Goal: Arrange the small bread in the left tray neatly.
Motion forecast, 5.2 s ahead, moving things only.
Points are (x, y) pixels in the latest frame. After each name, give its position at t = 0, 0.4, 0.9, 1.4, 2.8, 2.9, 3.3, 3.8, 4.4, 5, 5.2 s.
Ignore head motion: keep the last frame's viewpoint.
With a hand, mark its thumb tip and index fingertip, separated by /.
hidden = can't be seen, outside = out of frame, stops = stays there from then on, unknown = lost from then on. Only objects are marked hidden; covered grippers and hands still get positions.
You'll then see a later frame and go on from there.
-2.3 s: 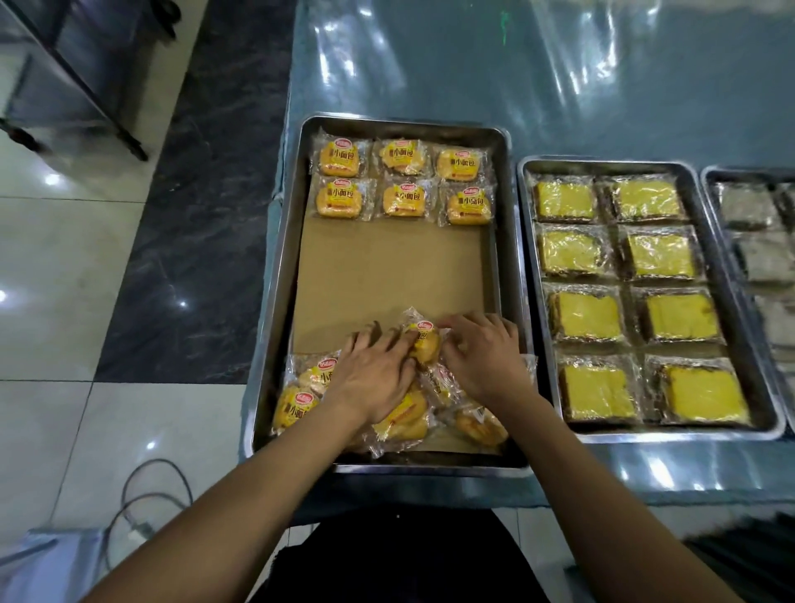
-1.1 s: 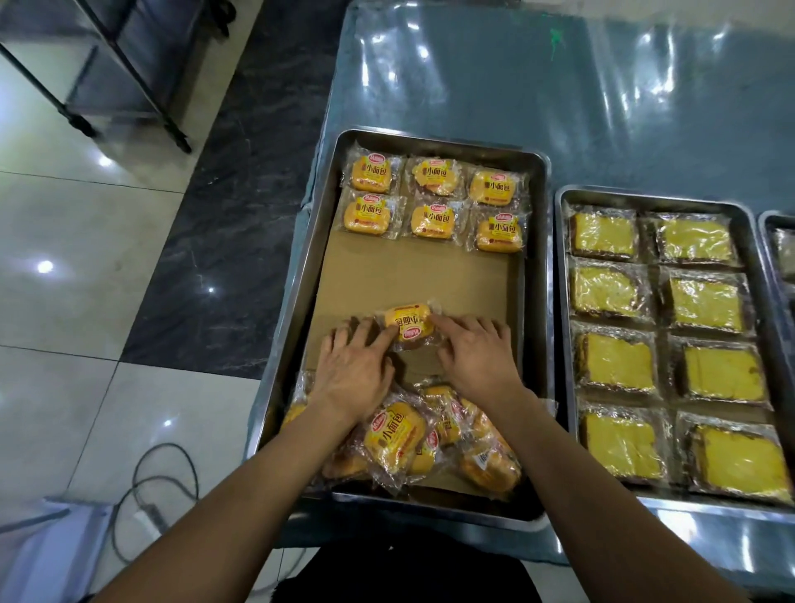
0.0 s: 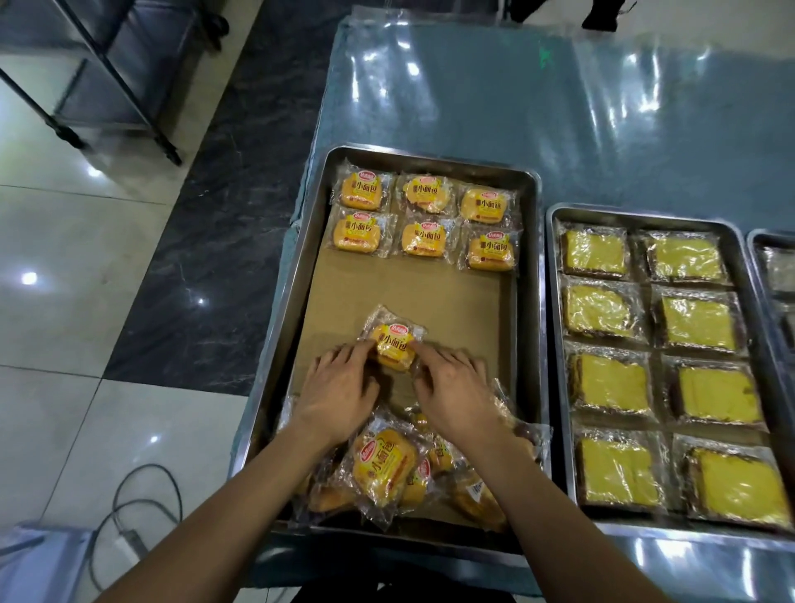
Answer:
wrapped small yellow bread: (393, 344) (471, 315) (490, 302) stops
wrapped small yellow bread: (320, 414) (320, 414) (320, 414) hidden (327, 421) (326, 419) (336, 387) (370, 347) (414, 305) (422, 278) (422, 277)
left hand: (377, 373)/(373, 331) (455, 358)/(457, 316) (477, 346)/(478, 301) (469, 337)/(476, 296) (314, 462)/(311, 437) (316, 458)/(311, 436) (327, 420)/(319, 393) (362, 389)/(355, 343) (404, 357)/(404, 312) (411, 329)/(411, 285) (405, 329)/(409, 287)
right hand: (420, 371)/(413, 336) (487, 337)/(495, 308) (497, 331)/(502, 297) (501, 331)/(504, 291) (358, 402)/(354, 381) (361, 395)/(334, 376) (375, 371)/(378, 354) (390, 358)/(387, 337) (413, 358)/(420, 316) (426, 326)/(427, 281) (428, 327)/(427, 286)

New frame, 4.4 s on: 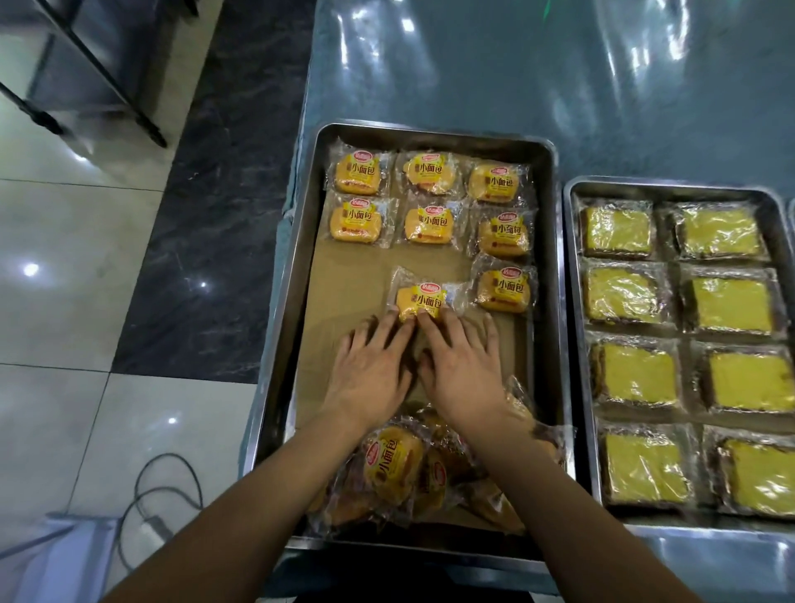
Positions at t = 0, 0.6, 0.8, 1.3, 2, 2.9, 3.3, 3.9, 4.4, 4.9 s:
wrapped small yellow bread: (421, 300) (429, 269) stops
wrapped small yellow bread: (314, 466) (314, 466) (314, 466) (296, 517) (269, 506) (338, 319) (351, 296) (349, 267) stops
left hand: (413, 359)/(411, 310) (419, 328)/(417, 280) (413, 329)/(415, 282) (305, 479)/(319, 441) (293, 559)/(295, 513) (343, 380)/(338, 325) (351, 350)/(346, 301) (350, 319)/(343, 273) (364, 385)/(370, 339) (354, 508)/(351, 461)
right hand: (423, 359)/(428, 313) (436, 324)/(434, 274) (438, 325)/(434, 280) (393, 397)/(379, 371) (308, 451)/(313, 453) (358, 299)/(350, 297) (370, 336)/(365, 304) (361, 321)/(357, 278) (408, 347)/(400, 319) (401, 447)/(405, 421)

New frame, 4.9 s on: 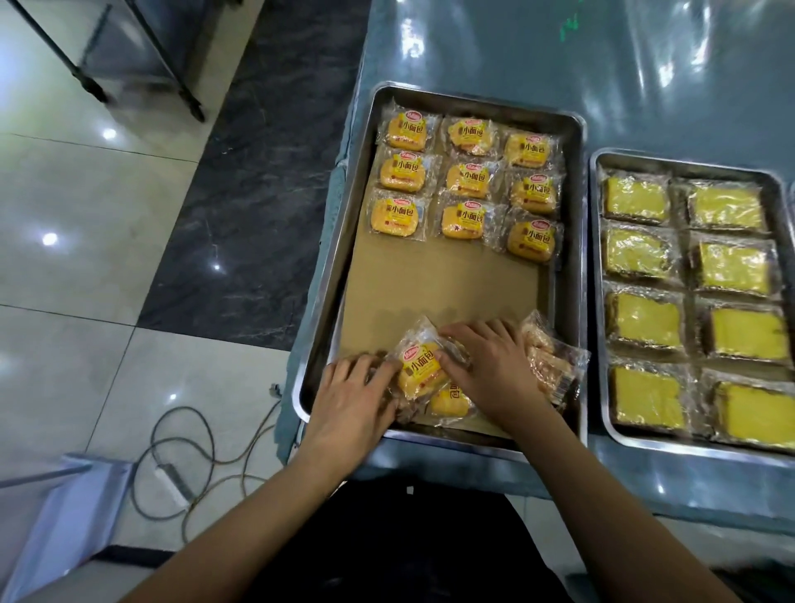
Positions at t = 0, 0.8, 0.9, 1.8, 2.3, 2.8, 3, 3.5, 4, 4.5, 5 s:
wrapped small yellow bread: (421, 367) (434, 313) (454, 294) (522, 283) stops
wrapped small yellow bread: (551, 368) (551, 368) (551, 368) (551, 368) (551, 368) (543, 370) (541, 375) (546, 360) (471, 359) (470, 366) (445, 344)
left hand: (393, 404)/(392, 366) (429, 348)/(426, 313) (446, 329)/(443, 295) (512, 314)/(508, 290) (498, 345)/(520, 314) (509, 383)/(526, 347) (512, 387)/(525, 349) (504, 384)/(517, 351) (451, 360)/(458, 324) (438, 368)/(443, 328) (432, 330)/(437, 295)
right hand: (438, 354)/(441, 336) (463, 318)/(462, 306) (477, 306)/(476, 291) (530, 301)/(534, 288) (574, 312)/(556, 302) (575, 373)/(586, 368) (565, 377)/(574, 374) (566, 376)/(591, 331) (487, 371)/(468, 359) (499, 368)/(502, 345) (452, 353)/(465, 384)

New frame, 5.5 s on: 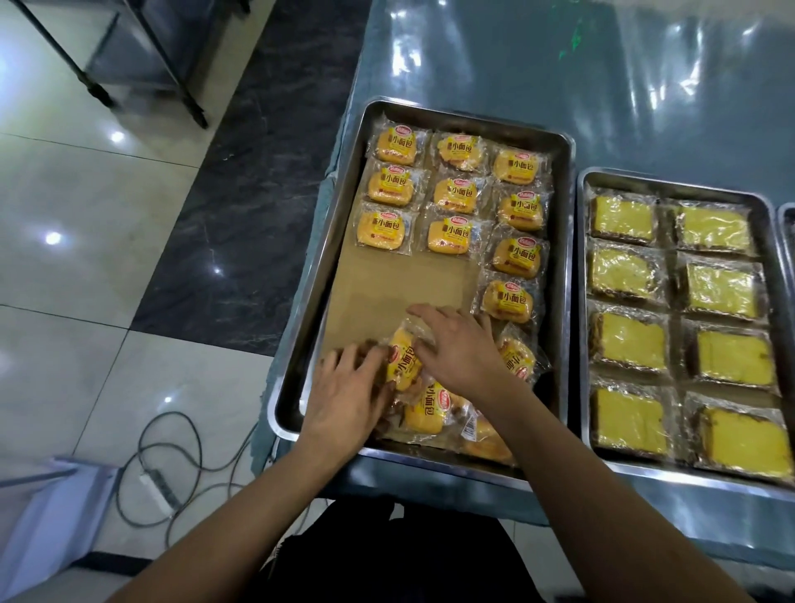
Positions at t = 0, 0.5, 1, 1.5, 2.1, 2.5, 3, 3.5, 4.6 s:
wrapped small yellow bread: (402, 358) (414, 319) (423, 290) (444, 274) stops
wrapped small yellow bread: (405, 373) (405, 373) (405, 373) (405, 373) (387, 359) (374, 347) (360, 295) (371, 272) (372, 278)
wrapped small yellow bread: (426, 408) (426, 408) (426, 408) (426, 408) (426, 408) (426, 408) (426, 408) (426, 408) (458, 385)
left hand: (388, 380)/(384, 347) (402, 336)/(399, 308) (412, 331)/(408, 295) (418, 318)/(427, 286) (374, 406)/(376, 371) (366, 395)/(370, 355) (359, 337)/(360, 297) (371, 319)/(373, 276) (356, 406)/(360, 384)
right hand: (414, 340)/(410, 315) (444, 314)/(444, 314) (431, 328)/(438, 304) (451, 310)/(458, 288) (393, 368)/(391, 344) (400, 359)/(413, 342) (376, 331)/(384, 302) (381, 319)/(383, 282) (372, 417)/(373, 386)

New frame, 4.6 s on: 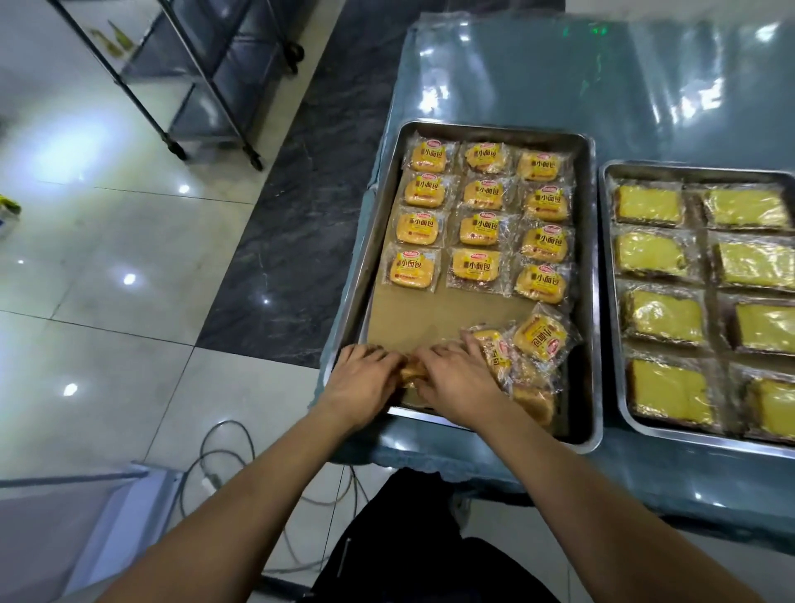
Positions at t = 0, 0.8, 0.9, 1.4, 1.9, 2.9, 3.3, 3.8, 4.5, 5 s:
wrapped small yellow bread: (410, 370) (394, 336) (396, 336) (387, 334) (395, 336) (397, 316) stops
wrapped small yellow bread: (493, 354) (446, 324) stops
wrapped small yellow bread: (540, 337) (540, 337) (540, 337) (540, 337) (540, 337) (540, 334) (540, 333) (548, 324) (517, 347) (438, 361)
left hand: (400, 373)/(403, 356) (363, 355)/(386, 328) (365, 354)/(389, 322) (385, 384)/(400, 352) (383, 369)/(394, 334) (495, 350)/(509, 324) (515, 375)/(525, 358) (511, 346)/(522, 319) (483, 361)/(496, 340) (414, 365)/(420, 360)
right hand: (415, 382)/(415, 357) (420, 355)/(413, 333) (427, 366)/(424, 340) (407, 354)/(409, 345) (411, 366)/(410, 342) (556, 354)/(562, 351) (568, 326)/(567, 305) (586, 307)/(574, 300) (548, 348)/(557, 347) (467, 359)/(461, 354)

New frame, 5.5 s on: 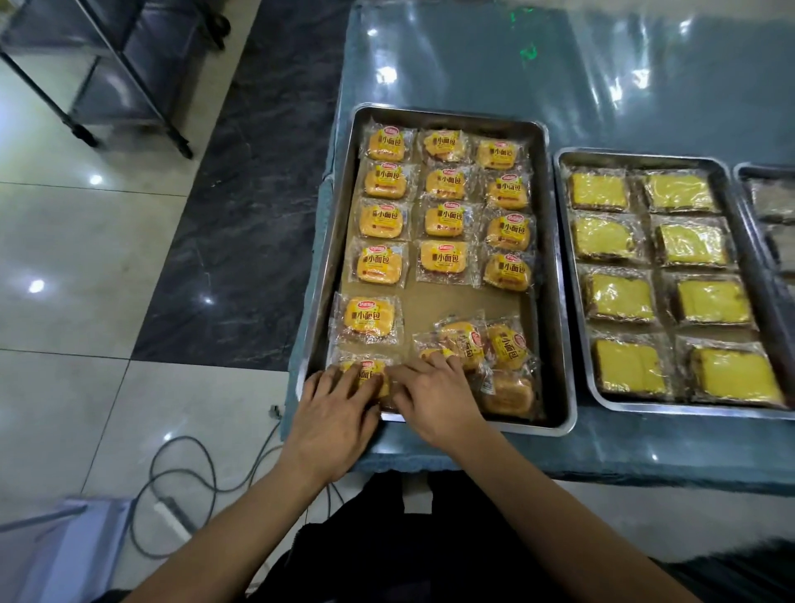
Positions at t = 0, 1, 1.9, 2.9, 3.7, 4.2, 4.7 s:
wrapped small yellow bread: (434, 356) (455, 363) (453, 357) (456, 299) stops
wrapped small yellow bread: (462, 342) (490, 335) (520, 334) (520, 334) (518, 337) (513, 313) (441, 372)
left hand: (375, 403)/(372, 379) (429, 388)/(451, 351) (422, 373)/(435, 335) (444, 348)/(445, 298) (500, 327)/(525, 298) (479, 325)/(495, 289) (429, 390)/(438, 356)
right hand: (401, 383)/(395, 371) (512, 337)/(522, 342) (459, 387)/(464, 366) (455, 342)/(459, 310) (534, 361)/(536, 352) (531, 323)/(528, 304) (460, 368)/(450, 357)

